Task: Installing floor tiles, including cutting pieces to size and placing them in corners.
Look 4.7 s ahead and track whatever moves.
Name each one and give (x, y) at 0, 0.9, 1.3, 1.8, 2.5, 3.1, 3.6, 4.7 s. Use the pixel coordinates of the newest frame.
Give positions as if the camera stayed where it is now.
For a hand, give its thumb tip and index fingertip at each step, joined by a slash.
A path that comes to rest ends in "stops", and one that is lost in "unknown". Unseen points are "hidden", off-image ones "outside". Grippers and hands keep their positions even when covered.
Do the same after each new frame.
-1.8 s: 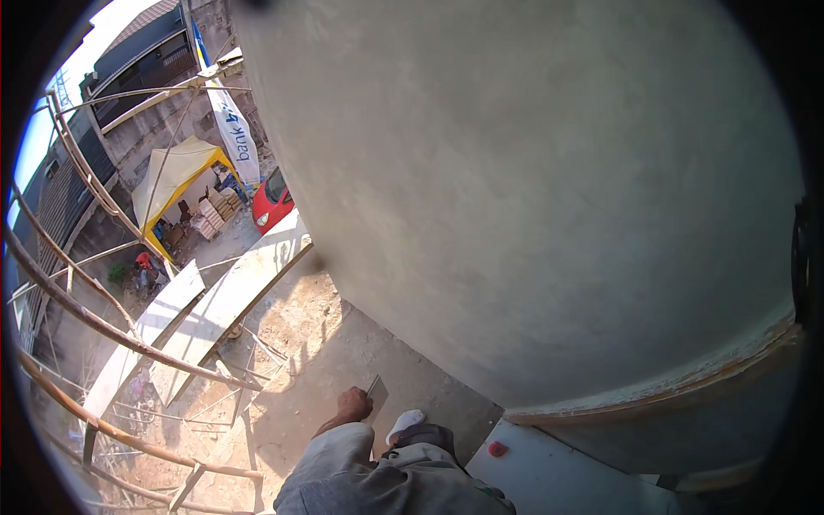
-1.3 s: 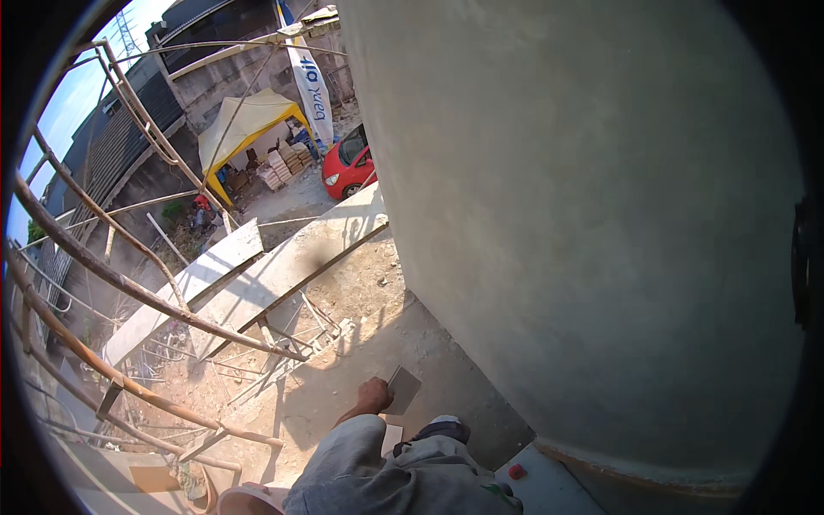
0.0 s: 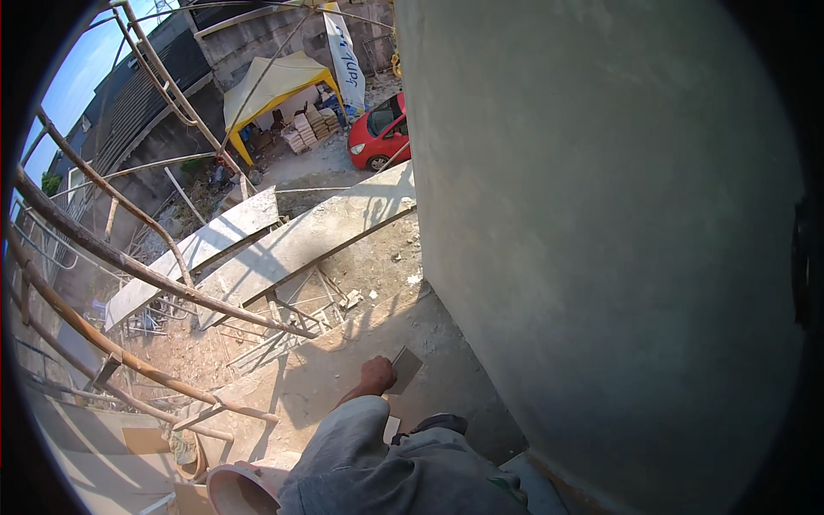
white rectangular cut tile: (404, 371) (448, 388) (473, 412) (508, 475) outside outside outside outside
corded angle grinder: hidden outside outside outside outside (420, 512) (390, 479) (389, 471)
left hand: (397, 373)/(385, 371) (437, 383)/(429, 375) (466, 399)/(459, 391) (507, 472)/(507, 459) outside outside outside outside
right hand: (520, 439)/(534, 435) outside outside outside outside outside/(424, 509) (379, 495)/(388, 490) (382, 491)/(377, 483)

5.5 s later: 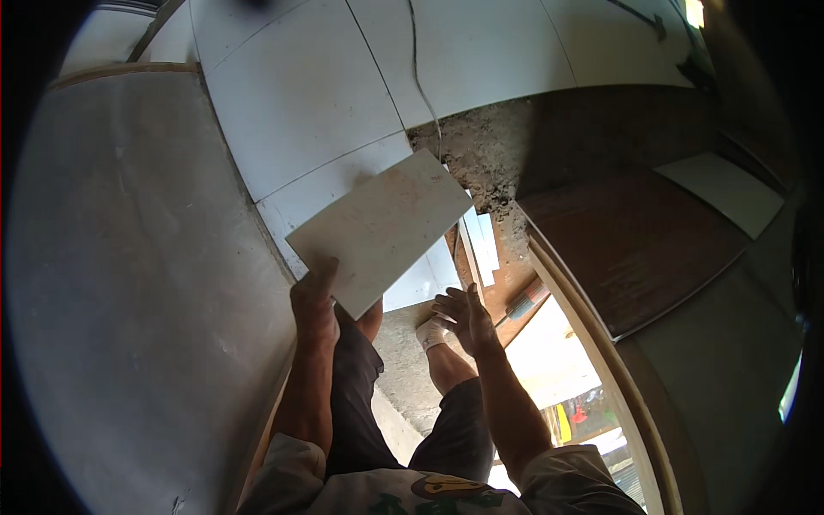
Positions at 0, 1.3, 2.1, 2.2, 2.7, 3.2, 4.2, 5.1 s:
left hand: (331, 260)/(333, 260) (119, 65)/(128, 72) unknown

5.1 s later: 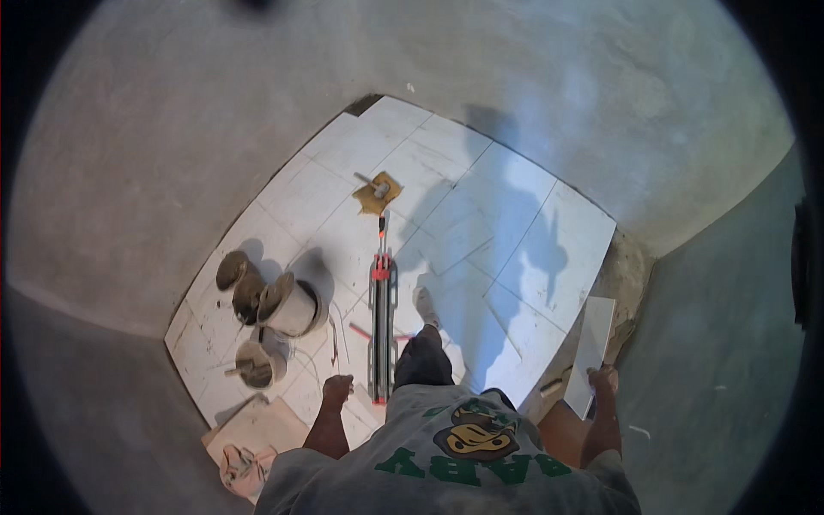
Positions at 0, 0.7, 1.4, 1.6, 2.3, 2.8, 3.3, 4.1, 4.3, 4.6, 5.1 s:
white rectangular cut tile: (590, 354) (515, 278) (481, 86) (437, 78) (361, 84) (364, 107) stops
left hand: (350, 376)/(350, 381) (339, 162)/(341, 167) (335, 170)/(337, 175) (333, 142)/(335, 143) (345, 85)/(349, 93) (351, 113)/(352, 119) (355, 115)/(355, 122) stops
right hand: (588, 373)/(596, 373) (516, 298)/(522, 305) (483, 90)/(491, 92) (438, 74)/(443, 80) (364, 83)/(366, 90) (378, 101)/(378, 107) stops

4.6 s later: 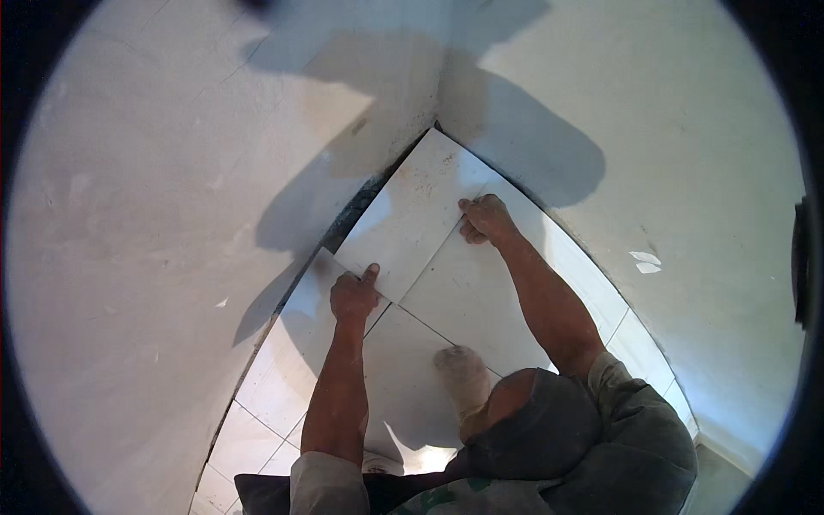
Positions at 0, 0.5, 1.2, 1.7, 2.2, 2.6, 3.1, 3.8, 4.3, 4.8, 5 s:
white rectangular cut tile: (412, 214) (411, 214) (407, 213) (412, 216) (409, 214) (409, 216) (410, 215) (401, 217) (394, 223) (401, 277) (362, 319)
left hand: (376, 265)/(371, 294) (366, 265)/(364, 289) (361, 267)/(357, 289) (370, 270)/(365, 291) (366, 266)/(362, 289) (363, 270)/(361, 286) (364, 277)/(368, 287) (367, 279)/(369, 289) (359, 262)/(358, 265) (335, 324)/(343, 318) (317, 369)/(327, 365)
right hand: (461, 200)/(466, 220) (458, 203)/(461, 216) (453, 209)/(456, 216) (456, 210)/(460, 212) (459, 201)/(463, 214) (461, 200)/(462, 213) (461, 200)/(463, 210) (456, 162)/(471, 146) (453, 156)/(463, 145) (460, 201)/(460, 202) (396, 245)/(397, 244)

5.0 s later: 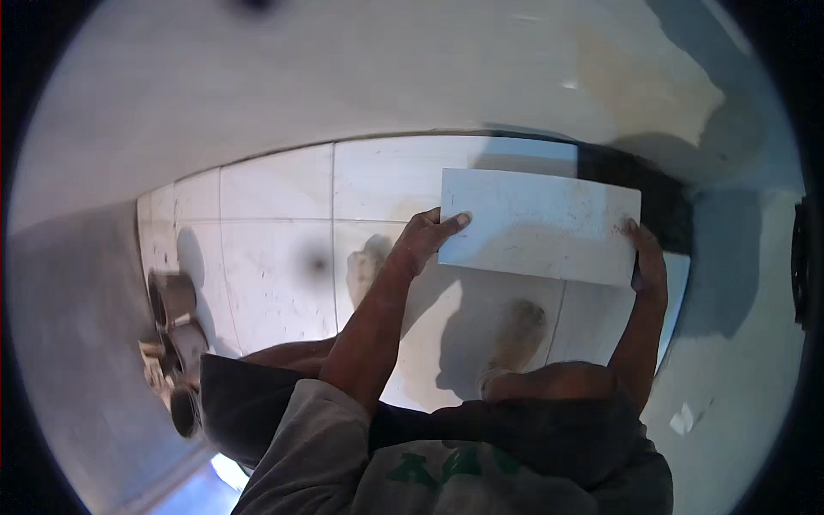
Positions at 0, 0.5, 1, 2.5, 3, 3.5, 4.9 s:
white rectangular cut tile: (541, 227) (401, 279) (382, 271) (399, 271) (395, 272) (445, 293) (445, 293)
left hand: (467, 215)/(464, 219) (340, 298)/(345, 301) (320, 285)/(322, 289) (365, 234)/(359, 243) (363, 225)/(355, 237) (412, 236)/(397, 240) (550, 261)/(567, 223)
right hand: (625, 222)/(613, 218) (445, 250)/(454, 244) (431, 265)/(439, 242) (617, 329)/(641, 323) (625, 320)/(644, 319) (617, 321)/(608, 328) (607, 324)/(604, 329)

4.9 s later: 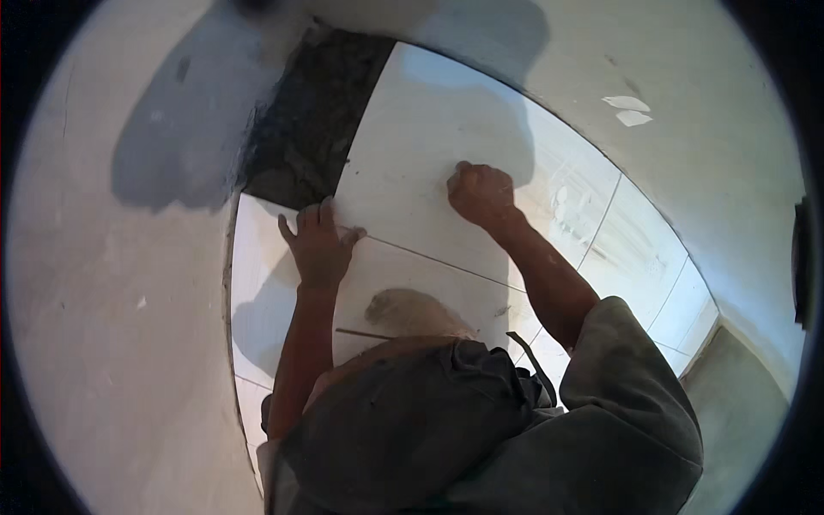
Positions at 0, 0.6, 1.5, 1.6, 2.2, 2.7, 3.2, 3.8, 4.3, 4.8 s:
left hand: (360, 232)/(324, 202) (366, 232)/(329, 203) (365, 234)/(327, 205) (365, 235)/(327, 205) (370, 242)/(324, 212) (369, 240)/(329, 205) (372, 238)/(329, 204) (376, 235)/(333, 200) (376, 253)/(348, 226) (360, 324)/(343, 309)
right hand: (457, 176)/(466, 177) (425, 136)/(446, 160) (414, 123)/(436, 148) (415, 117)/(437, 143) (404, 98)/(420, 124) (394, 113)/(406, 126) (390, 115)/(396, 121) (356, 162)/(351, 138) (356, 161)/(352, 130) (383, 214)/(370, 178)

